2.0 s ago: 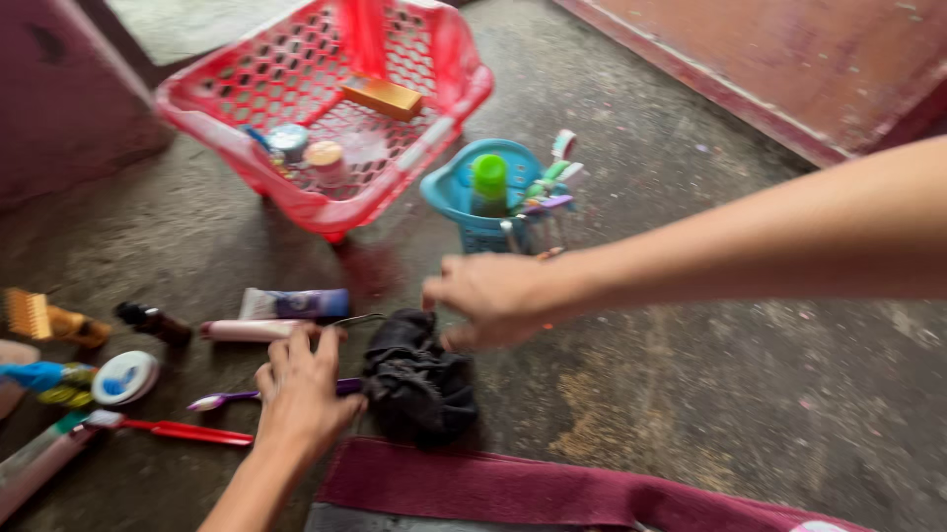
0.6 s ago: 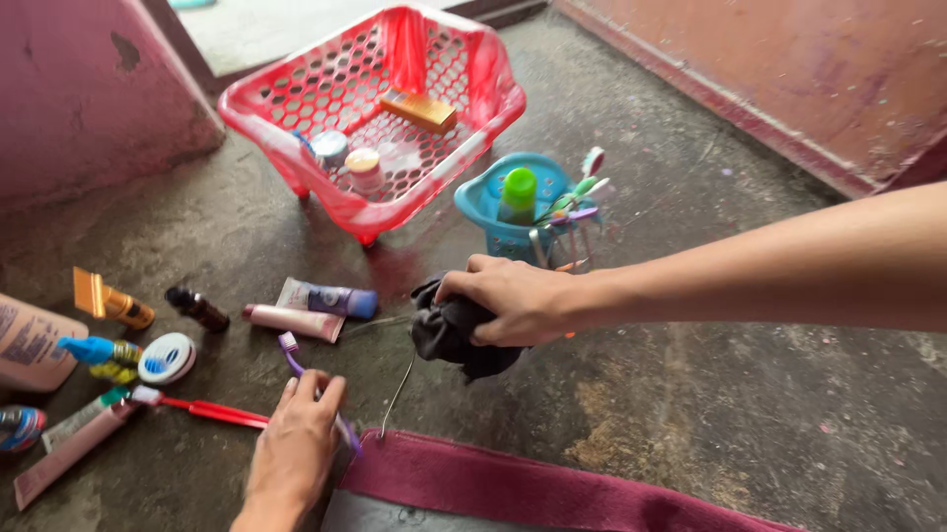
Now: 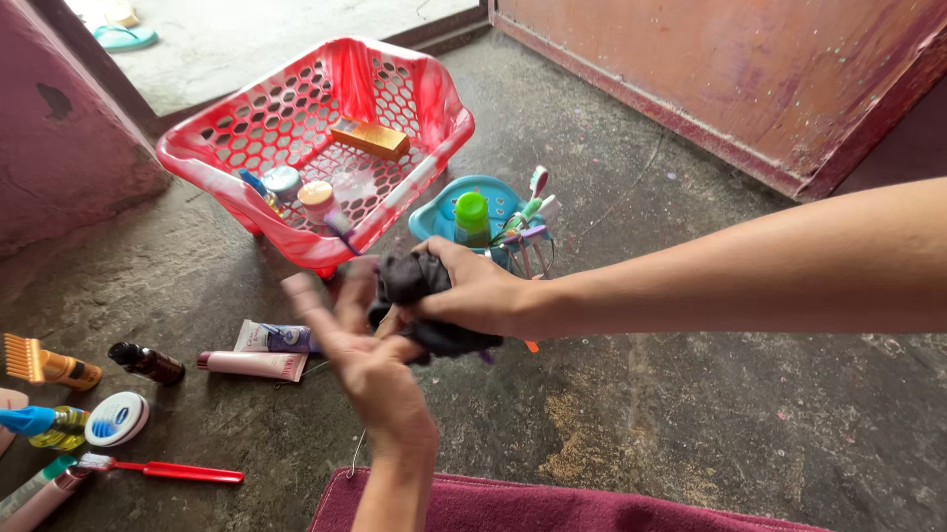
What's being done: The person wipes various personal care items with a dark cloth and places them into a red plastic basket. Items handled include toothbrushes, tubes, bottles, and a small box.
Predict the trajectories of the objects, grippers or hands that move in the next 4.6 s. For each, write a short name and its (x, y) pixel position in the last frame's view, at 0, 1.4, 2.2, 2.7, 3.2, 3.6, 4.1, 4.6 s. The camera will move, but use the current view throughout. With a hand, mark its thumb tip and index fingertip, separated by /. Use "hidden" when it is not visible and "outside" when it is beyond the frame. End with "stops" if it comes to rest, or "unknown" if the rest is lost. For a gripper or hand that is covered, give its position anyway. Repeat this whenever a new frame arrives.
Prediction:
dark cloth: (425, 307) (415, 358) (454, 355) (453, 315) (500, 345) stops
purple toothbrush: (363, 259) (331, 308) (425, 336) (382, 290) (424, 210) (464, 132) (452, 217) (451, 224)
left hand: (402, 326)/(299, 271) (291, 261)/(257, 234) (371, 278)/(418, 268) (357, 268)/(400, 274) (424, 202)/(386, 188) (433, 199)/(414, 143) (443, 279)/(416, 212) (382, 299)/(372, 252)
right hand: (404, 314)/(405, 267) (391, 374)/(397, 320) (420, 338)/(408, 306) (445, 327)/(437, 291) (409, 183)/(395, 184) (456, 81)/(451, 66) (439, 175)/(436, 178) (463, 320)/(421, 304)

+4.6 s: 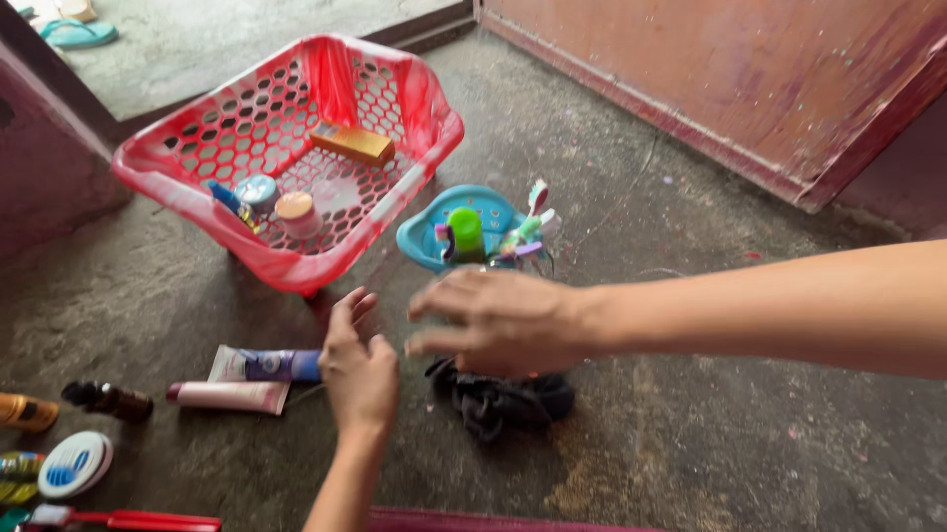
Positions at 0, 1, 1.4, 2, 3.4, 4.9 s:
dark cloth: (500, 399) (328, 441) (273, 448) (424, 415) (434, 404) (495, 388)
red toothbrush: (130, 520) outside (84, 464) (324, 376) (344, 369) (378, 329)
left hand: (371, 339)/(358, 289) (224, 494)/(207, 486) (201, 381)/(224, 378) (321, 400)/(324, 378) (315, 348)/(341, 333) (379, 358)/(393, 354)
right hand: (459, 361)/(415, 347) (335, 406)/(308, 378) (299, 445)/(230, 363) (414, 410)/(394, 362) (433, 418)/(419, 357) (488, 408)/(454, 345)

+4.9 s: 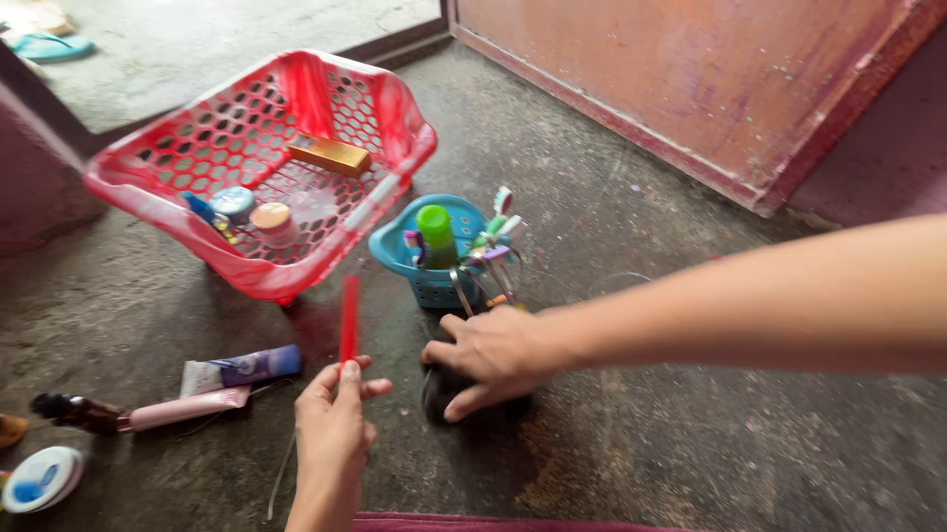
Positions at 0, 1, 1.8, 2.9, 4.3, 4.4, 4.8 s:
dark cloth: (462, 392) (470, 388) (470, 388) (456, 452) (333, 399) (353, 387) (391, 408)
red toothbrush: (349, 337) (405, 167) (427, 209) (395, 220) stops
thin metal tongue cleaner: (286, 443) (286, 443) (286, 443) (286, 443) hidden hidden (305, 355)
left hand: (352, 365)/(367, 362) (403, 142)/(413, 122) (432, 223)/(410, 171) (283, 520)/(272, 488) (317, 411)/(334, 410) (323, 404)/(335, 399) (285, 383)/(279, 425)
right hand: (456, 412)/(424, 352) (400, 200)/(414, 181) (436, 233)/(431, 187) (488, 455)/(427, 434) (363, 376)/(288, 345) (383, 368)/(305, 344) (430, 395)/(375, 331)

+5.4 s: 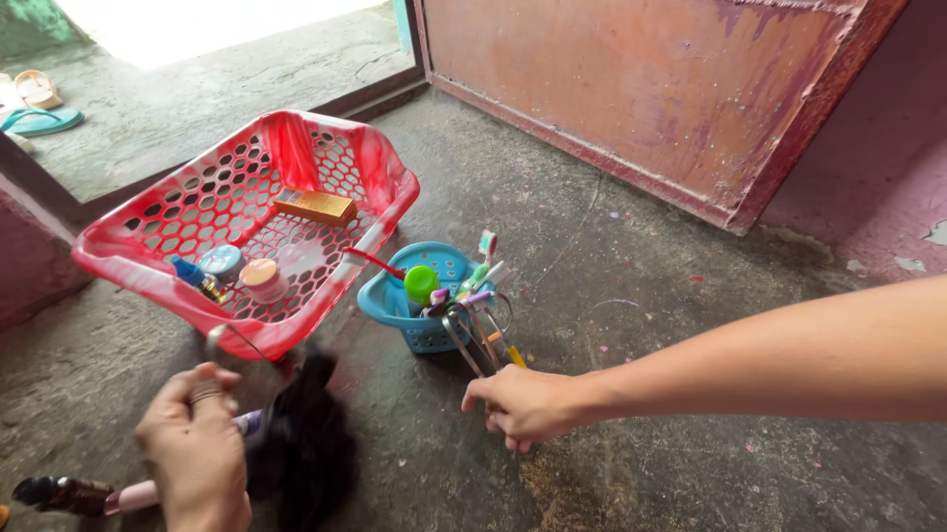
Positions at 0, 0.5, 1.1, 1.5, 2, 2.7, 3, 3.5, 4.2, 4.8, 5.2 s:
dark cloth: (303, 443) (303, 443) (303, 443) (303, 443) (303, 443) (303, 443) (303, 443) (132, 519) outside outside outside
thin metal tongue cleaner: (237, 338) (359, 316) (478, 270) (502, 296) hidden hidden hidden hidden hidden hidden hidden
slim pale pink tube: (136, 497) (136, 497) (136, 497) (136, 497) (136, 497) (136, 497) (136, 497) (136, 497) hidden hidden outside
left hand: (214, 363)/(242, 381) (347, 323)/(349, 365) (382, 173)/(380, 178) (389, 240)/(403, 251) (371, 281)/(375, 282) (346, 406)/(332, 398) outside/(276, 509) outside outside outside outside
right hand: (494, 420)/(466, 408) (377, 318)/(354, 287) (450, 181)/(429, 185) (463, 248)/(450, 222) (479, 247)/(465, 241) (421, 414)/(395, 409) (409, 505)/(342, 450) (289, 505)/(277, 474) outside/(162, 519) outside (271, 503)/(261, 475)

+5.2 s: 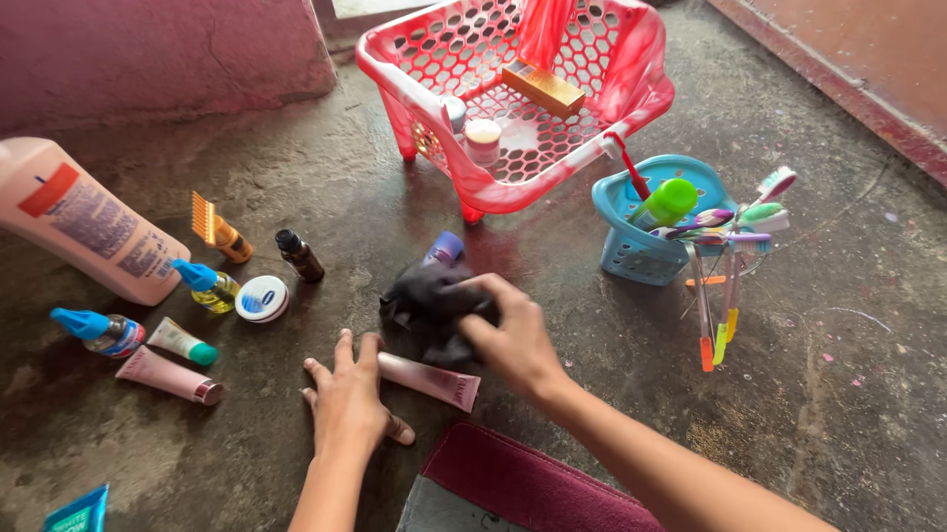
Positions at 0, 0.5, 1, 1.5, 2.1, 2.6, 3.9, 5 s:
dark cloth: (434, 310) (405, 346) (395, 356) (391, 331) (376, 329) (415, 305) hidden (493, 330)
slim pale pink tube: (426, 380) (426, 385) (426, 389) (426, 394) (409, 385) (395, 378) (805, 71) (674, 175)
left hand: (401, 445)/(373, 345) (375, 400)/(368, 342) (373, 387)/(360, 342) (367, 393)/(359, 357) (383, 376)/(359, 359) (385, 368)/(396, 396) outside (567, 167)/(552, 159)
right hand: (463, 326)/(457, 299) (408, 380)/(409, 356) (404, 417)/(409, 362) (385, 341)/(406, 335) (385, 351)/(369, 325) (433, 363)/(419, 337) (763, 63)/outside (671, 138)/(644, 106)

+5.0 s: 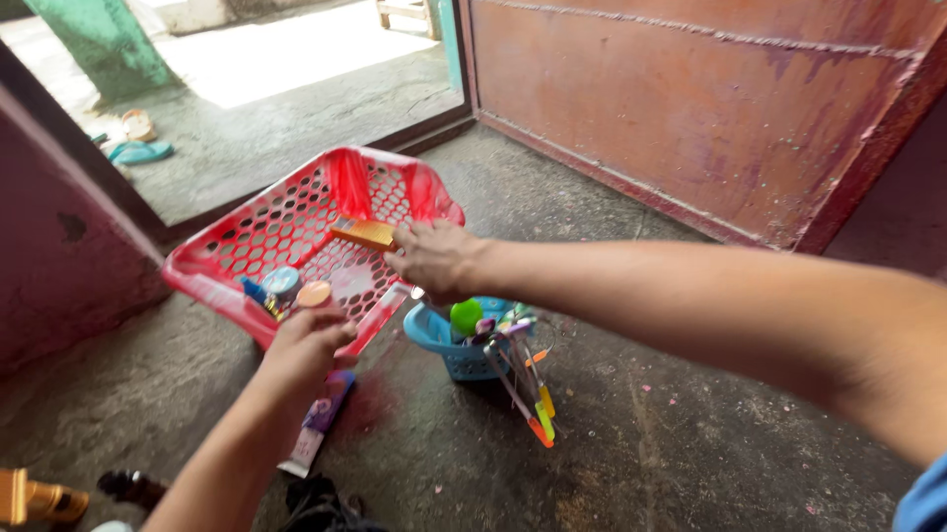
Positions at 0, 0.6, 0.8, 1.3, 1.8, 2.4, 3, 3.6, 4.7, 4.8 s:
dark cloth: (326, 507) outside outside outside (431, 441) (335, 514) outside outside outside outside
purple and white tube: (318, 421) (318, 421) (318, 421) (341, 419) (361, 519) outside hidden hidden hidden hidden
left hand: (350, 332)/(346, 323) (289, 497)/(265, 469) (323, 461)/(297, 433) (337, 463)/(310, 452) outside outside outside outside outside outside
right hand: (424, 282)/(399, 262) outside outside outside (412, 423)/(397, 415) outside/(329, 512) outside outside outside outside

